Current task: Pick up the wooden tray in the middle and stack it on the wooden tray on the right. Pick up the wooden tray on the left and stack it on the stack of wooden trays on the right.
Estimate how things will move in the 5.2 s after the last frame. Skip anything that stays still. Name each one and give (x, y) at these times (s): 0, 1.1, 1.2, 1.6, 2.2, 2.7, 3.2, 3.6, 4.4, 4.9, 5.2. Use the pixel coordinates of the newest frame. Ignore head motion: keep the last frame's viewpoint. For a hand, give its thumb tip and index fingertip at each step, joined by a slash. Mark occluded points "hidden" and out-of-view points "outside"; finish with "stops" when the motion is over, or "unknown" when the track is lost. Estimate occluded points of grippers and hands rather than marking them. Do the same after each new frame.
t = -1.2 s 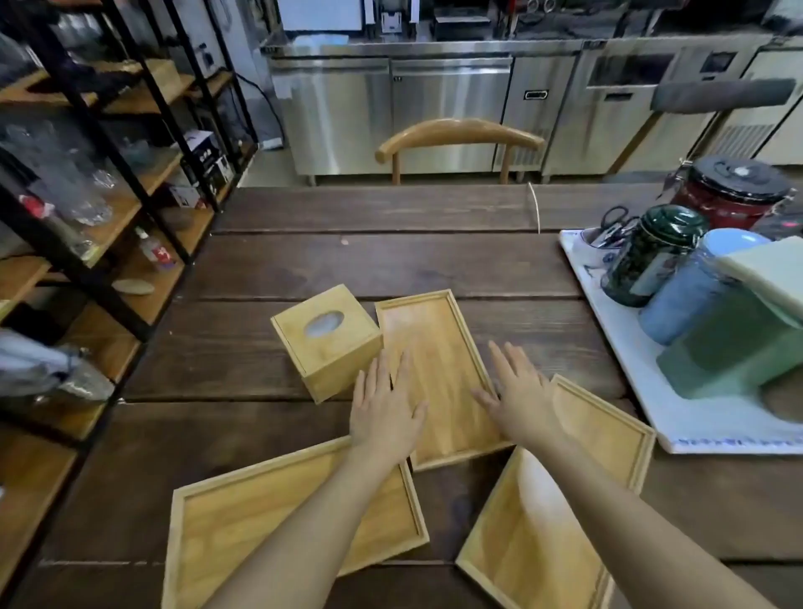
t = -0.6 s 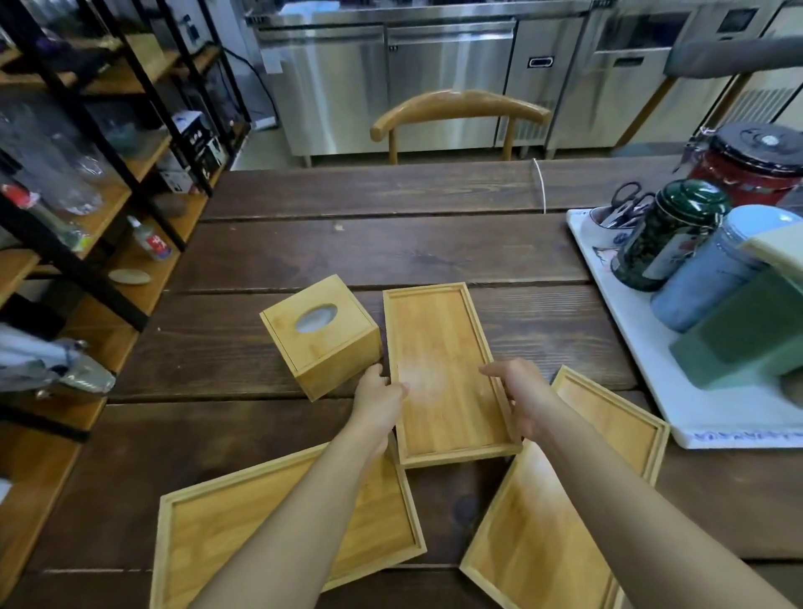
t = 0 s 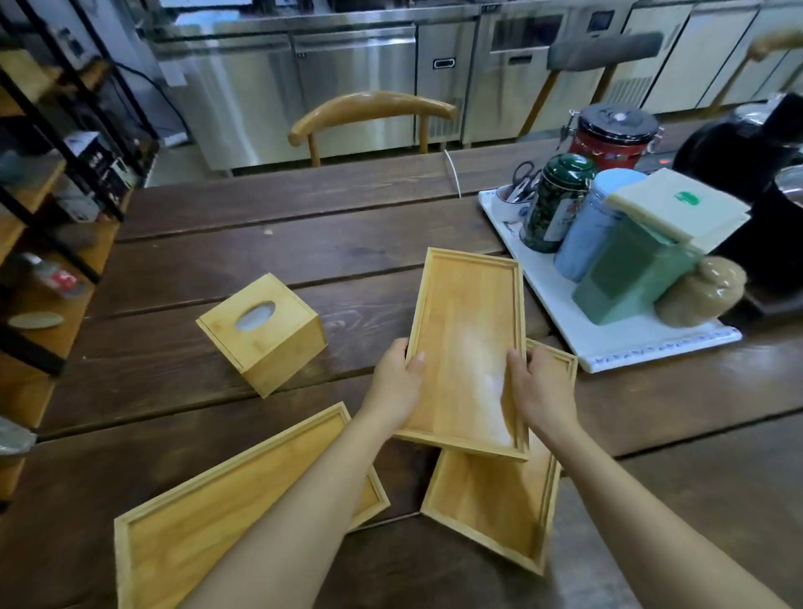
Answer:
bamboo tray: (467, 352) (513, 443) (509, 444) (503, 440) (503, 440) (503, 440) (503, 440) (503, 440) hidden hidden hidden
bamboo tray: (245, 515) (245, 515) (245, 515) (245, 515) (245, 523) (203, 511) (398, 360) (507, 412) (517, 442) stops
left hand: (421, 347)/(423, 341) (462, 428)/(467, 400) (461, 426)/(458, 394) (321, 405)/(312, 384) (151, 539)/(123, 525) (110, 471)/(105, 436) (271, 355)/(228, 294) (448, 402)/(457, 366) (467, 434)/(472, 400) (469, 435)/(468, 403) (467, 436)/(463, 399)
right hand: (514, 345)/(514, 364) (562, 449)/(570, 470) (567, 437)/(579, 456) (423, 407)/(424, 388) (329, 443)/(360, 408) (320, 422)/(341, 381) (467, 375)/(459, 402) (562, 414)/(547, 436) (560, 457)/(549, 461) (558, 456)/(560, 427) (551, 456)/(557, 431)

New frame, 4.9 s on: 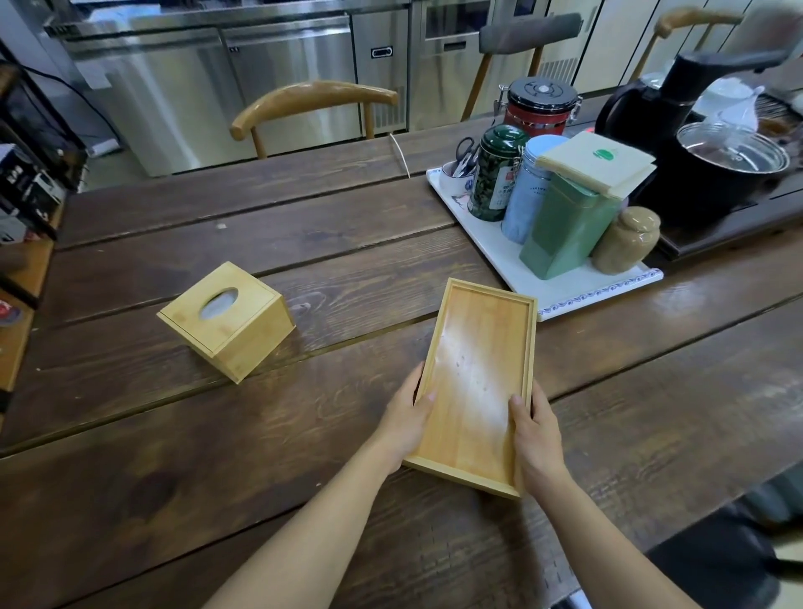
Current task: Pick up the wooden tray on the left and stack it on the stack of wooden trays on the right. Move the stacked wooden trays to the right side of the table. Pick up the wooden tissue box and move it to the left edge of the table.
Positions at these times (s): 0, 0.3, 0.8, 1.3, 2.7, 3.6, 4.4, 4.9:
bamboo tray: (477, 383) (475, 382) (466, 339) (451, 274) (459, 246) (437, 247) (437, 247) hidden
wooden tissue box: (228, 320) (228, 320) (228, 320) (228, 320) (228, 320) (231, 316) (126, 391) outside
left hand: (436, 384)/(433, 358) (434, 386)/(429, 356) (430, 352)/(420, 328) (425, 292)/(411, 277) (414, 254)/(391, 250) (220, 325)/(202, 325) (60, 401)/(50, 383) outside
right hand: (516, 390)/(516, 367) (509, 392)/(513, 371) (497, 352)/(500, 330) (476, 280)/(472, 274) (485, 228)/(486, 232) (245, 302)/(268, 295) (131, 365)/(166, 327) outside/(14, 533)

